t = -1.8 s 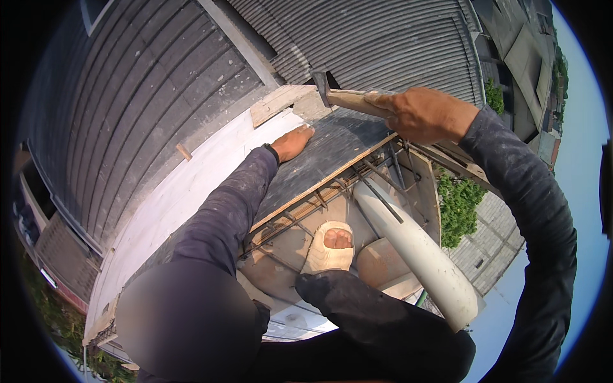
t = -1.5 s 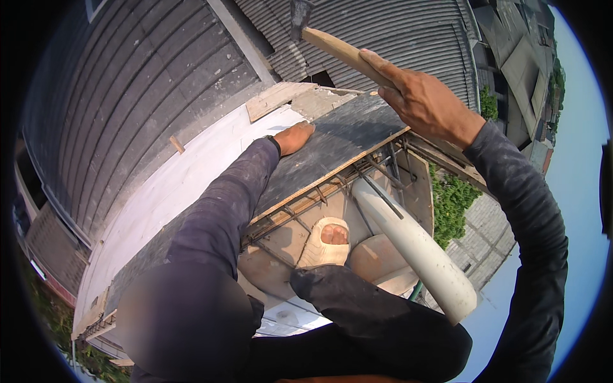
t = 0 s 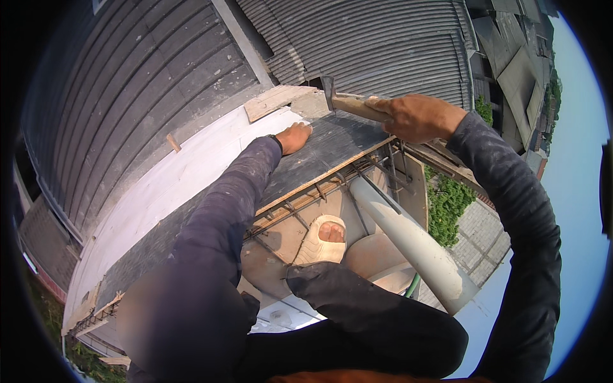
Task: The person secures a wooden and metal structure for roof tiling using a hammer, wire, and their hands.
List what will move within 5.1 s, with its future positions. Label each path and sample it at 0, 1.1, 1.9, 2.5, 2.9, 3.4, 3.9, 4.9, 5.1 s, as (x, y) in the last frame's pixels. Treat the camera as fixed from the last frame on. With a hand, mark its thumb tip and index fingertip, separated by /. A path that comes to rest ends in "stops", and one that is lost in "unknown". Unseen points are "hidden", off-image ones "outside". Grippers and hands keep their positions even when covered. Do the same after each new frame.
hatchet-style hammer with wooden handle: (364, 106) (342, 78) (359, 111) (346, 68) (375, 90) (486, 74) (543, 245) hidden hidden
left hand: (309, 130)/(306, 127) (304, 132)/(301, 130) (304, 132)/(302, 130) (306, 135)/(300, 131) (311, 129)/(299, 122) (332, 168)/(319, 156) (317, 168)/(322, 144) (436, 179)/(421, 178) (439, 178)/(424, 180)
right hand: (385, 120)/(371, 93) (378, 103)/(363, 73) (385, 128)/(371, 104) (370, 94)/(357, 64) (390, 104)/(383, 81) (498, 142)/(504, 81) (513, 270)/(518, 245) (347, 279)/(351, 282) (370, 279)/(372, 278)

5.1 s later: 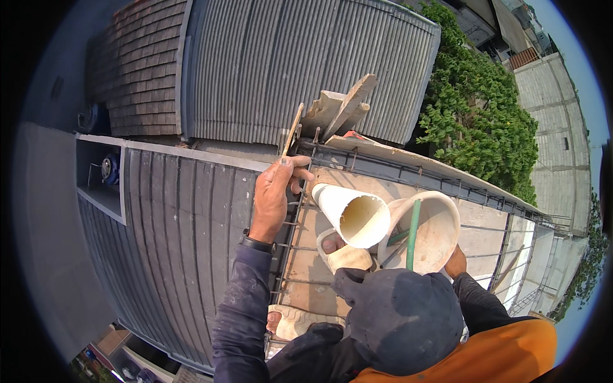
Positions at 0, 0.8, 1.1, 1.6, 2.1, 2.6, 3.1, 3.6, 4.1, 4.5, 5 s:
left hand: (286, 158)/(307, 160) (281, 154)/(294, 154) (313, 91)/(314, 91) (310, 94)/(315, 112) (311, 98)/(311, 113) (315, 93)/(310, 109) (325, 87)/(320, 104) (339, 101)/(338, 107) (336, 104)/(332, 107) (329, 103)/(328, 107) (331, 104)/(333, 108)
right hand: (446, 246)/(451, 243) (342, 148)/(346, 130) (339, 145)/(346, 127) (337, 147)/(345, 127) (352, 143)/(348, 127) (354, 137)/(348, 122) (357, 133)/(348, 120) stops

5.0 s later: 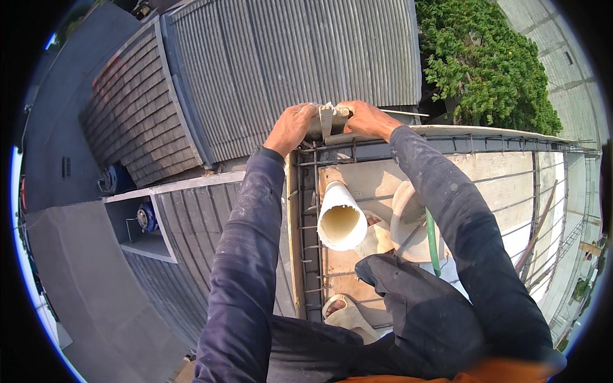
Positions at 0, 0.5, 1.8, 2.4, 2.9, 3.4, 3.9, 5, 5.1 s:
white plastic bucket with green handle: (418, 222) (418, 222) (418, 222) (418, 222) (428, 216) (444, 225) (491, 204) (494, 198) (494, 198)
left hand: (314, 110)/(320, 111) (321, 114)/(327, 110) (313, 119)/(320, 119) (311, 115)/(317, 116) (297, 109)/(303, 108) (305, 111)/(309, 113) (306, 101)/(310, 107) (305, 104)/(299, 111) (303, 105)/(299, 113)
right hand: (351, 125)/(339, 115) (329, 67)/(328, 68) (300, 122)/(307, 128) (357, 97)/(359, 97) (454, 200)/(463, 188) (470, 222)/(468, 221) (497, 230)/(490, 227) (526, 229)/(522, 234) (537, 229)/(536, 234)

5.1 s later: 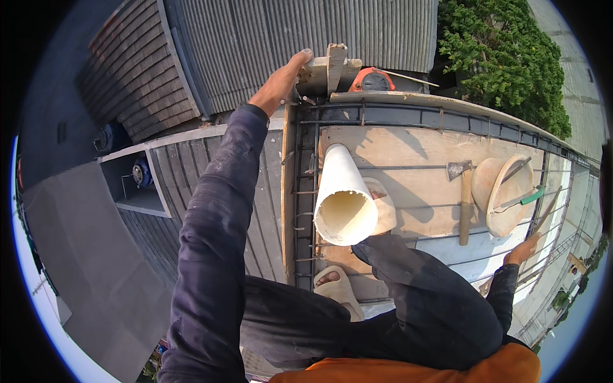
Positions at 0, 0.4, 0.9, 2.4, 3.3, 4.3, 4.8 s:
bundle of tie wire: hidden hidden hidden hidden (385, 197) (456, 166) (487, 175)
left hand: (307, 53)/(301, 64) (266, 48)/(270, 54) (272, 47)/(277, 38) (293, 68)/(297, 66) (415, 222)/(408, 210) (464, 172)/(451, 175) (486, 179)/(480, 179)
right hand: (538, 231)/(535, 235) (526, 200)/(534, 190) (398, 273)/(417, 266) (482, 326)/(478, 324) (420, 243)/(413, 253) (508, 138)/(498, 133) unknown

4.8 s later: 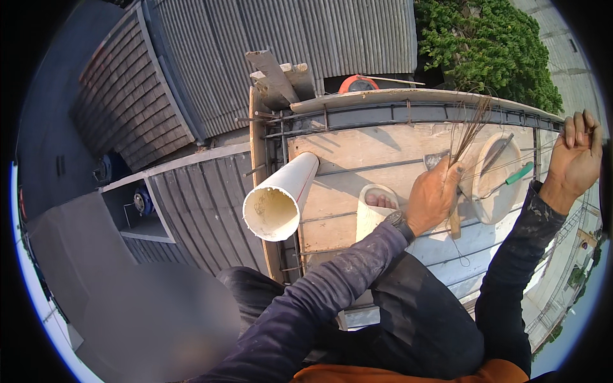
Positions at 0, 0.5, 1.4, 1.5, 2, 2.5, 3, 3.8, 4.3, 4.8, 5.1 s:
bundle of tie wire: (453, 161) (423, 181) (415, 168) (411, 167) (410, 169) (407, 178) (418, 183) (428, 196) (403, 180) (384, 198) (384, 198)
single strand of tie wire: (522, 158) hidden hidden hidden hidden hidden (446, 138) (542, 64) (533, 99) (481, 201) outside
left hand: (451, 165)/(448, 167) (420, 176)/(428, 192) (413, 170)/(421, 187) (414, 173)/(421, 188) (414, 176)/(421, 187) (411, 184)/(417, 189) (419, 201)/(418, 193) (429, 207)/(424, 205) (421, 204)/(405, 171) (456, 258)/(471, 197) (35, 118)/(104, 43)
right hand: (593, 126)/(586, 118) (542, 67)/(529, 64) (431, 123)/(436, 124) (431, 125)/(438, 126) (437, 133)/(441, 140) (424, 141)/(431, 144) (464, 116)/(471, 119) unknown

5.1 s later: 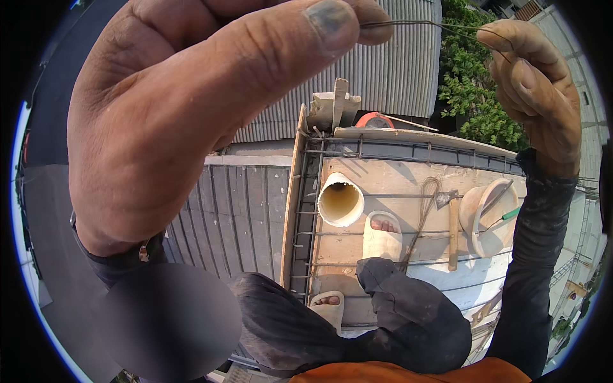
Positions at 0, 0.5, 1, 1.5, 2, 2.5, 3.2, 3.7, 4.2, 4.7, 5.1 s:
single strand of tie wire: (431, 23) (330, 103) (335, 124) (343, 130) (334, 131) (342, 137) (331, 172) (326, 181) (328, 157) (329, 151) (326, 155)
left hand: (340, 41)/(365, 39) (303, 107)/(306, 104) (310, 127)/(317, 117) (314, 130)/(317, 127) (300, 126)/(303, 122) (295, 140)/(296, 138) (302, 170)/(303, 167) (310, 179)/(312, 180) (269, 156)/(271, 160) (264, 153)/(265, 156) (281, 176)/(279, 176)
right hand: (523, 63)/(489, 44) (365, 95)/(366, 98) (378, 106)/(373, 105) (380, 122)/(377, 111) (386, 120)/(382, 119) (391, 151)/(386, 150) (381, 160)/(376, 161) (384, 157)/(379, 159) (399, 166)/(397, 167) (394, 164)/(391, 160) (389, 176)/(387, 169)

